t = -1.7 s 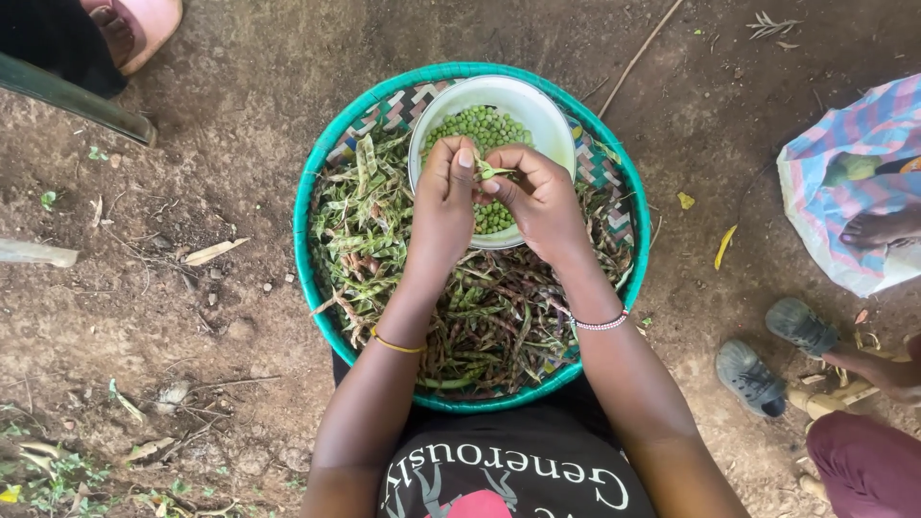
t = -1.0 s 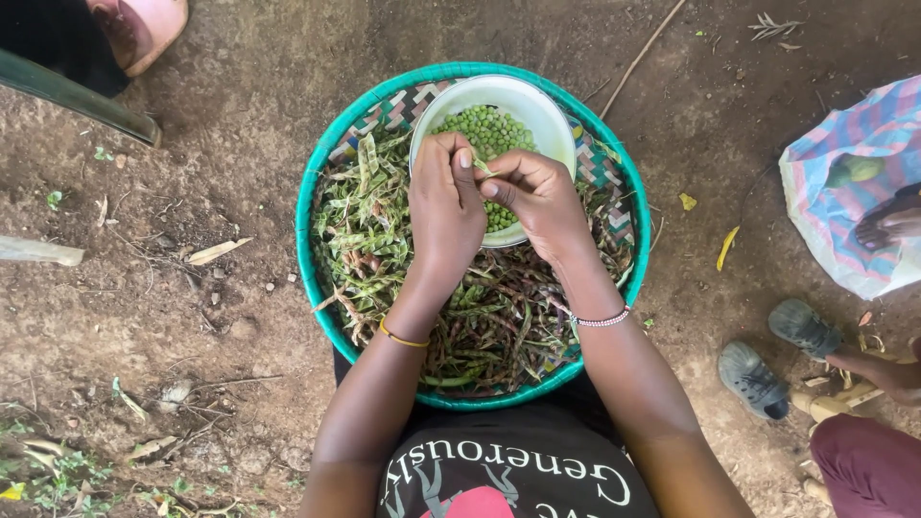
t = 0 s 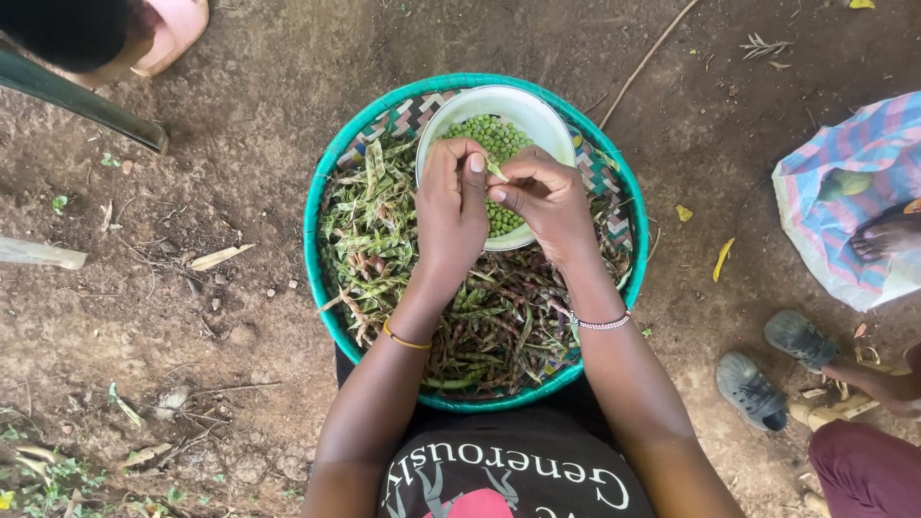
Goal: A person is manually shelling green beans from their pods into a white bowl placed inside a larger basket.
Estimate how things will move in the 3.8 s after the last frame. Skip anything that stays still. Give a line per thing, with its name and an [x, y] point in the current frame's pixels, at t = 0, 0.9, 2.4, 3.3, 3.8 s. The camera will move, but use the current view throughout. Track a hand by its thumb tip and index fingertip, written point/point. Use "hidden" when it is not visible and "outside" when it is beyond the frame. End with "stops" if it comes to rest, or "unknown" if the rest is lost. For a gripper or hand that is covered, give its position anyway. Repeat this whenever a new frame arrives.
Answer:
left hand: [473, 153]/[483, 156] [339, 242]/[370, 261] [468, 305]/[468, 302] [425, 288]/[425, 275] [464, 298]/[447, 278]
right hand: [487, 189]/[494, 180] [636, 265]/[632, 251] [619, 285]/[617, 279] [652, 276]/[652, 270] [637, 309]/[645, 301]

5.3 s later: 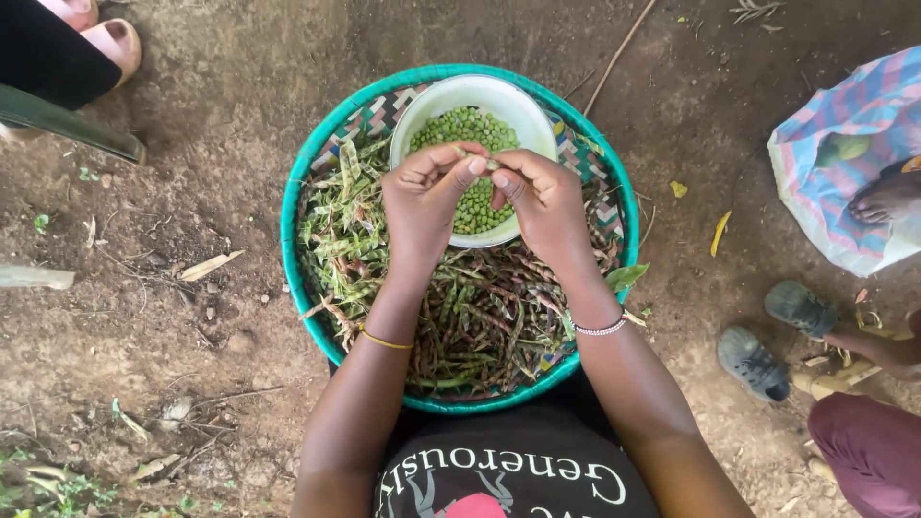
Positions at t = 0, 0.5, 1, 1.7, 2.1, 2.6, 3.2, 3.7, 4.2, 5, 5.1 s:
mottled green-brown bean pod: [479, 160] [479, 158] [470, 167] [486, 166] [481, 166] [488, 163] [500, 172] [517, 175] [516, 184] [510, 180] [501, 175]
left hand: [484, 159]/[476, 144] [487, 155]/[476, 152] [479, 161]/[467, 163] [500, 177]/[490, 149] [497, 177]/[486, 151] [500, 181]/[488, 149] [494, 170]/[490, 158] [515, 183]/[511, 175] [509, 188]/[481, 185] [495, 188]/[479, 201] [488, 185]/[478, 203]
right hand: [493, 170]/[481, 163] [500, 167]/[501, 150] [490, 192]/[489, 169] [510, 181]/[510, 168] [502, 178]/[503, 167] [518, 161]/[504, 160] [511, 173]/[517, 163] [520, 169]/[526, 150] [522, 173]/[517, 164] [514, 168]/[520, 162] [505, 174]/[507, 169]

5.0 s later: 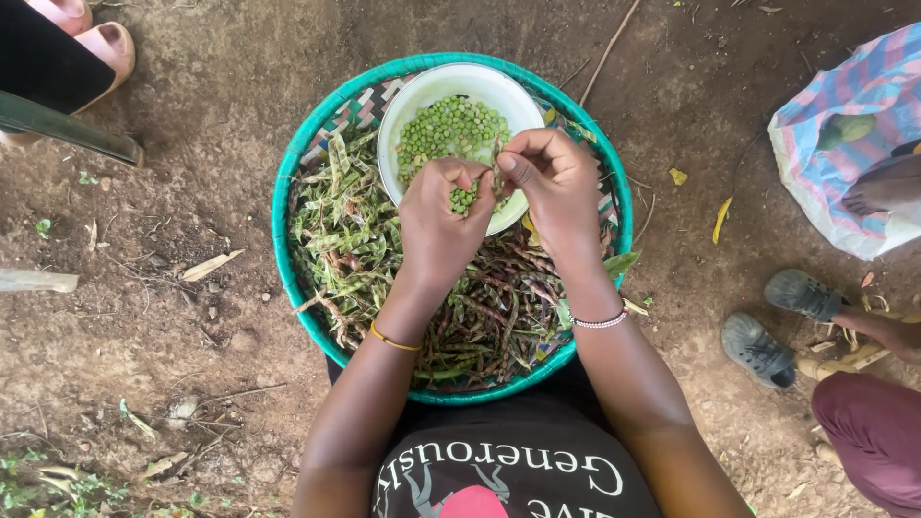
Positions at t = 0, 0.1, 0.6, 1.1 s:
mottled green-brown bean pod: [497, 167] [488, 162] [484, 162] [469, 157]
left hand: [482, 175]/[466, 188] [475, 172]/[464, 191] [472, 177]/[465, 196] [467, 172]/[437, 156]
right hand: [501, 154]/[507, 148] [492, 161]/[494, 155] [491, 163]/[497, 154] [490, 167]/[481, 165]

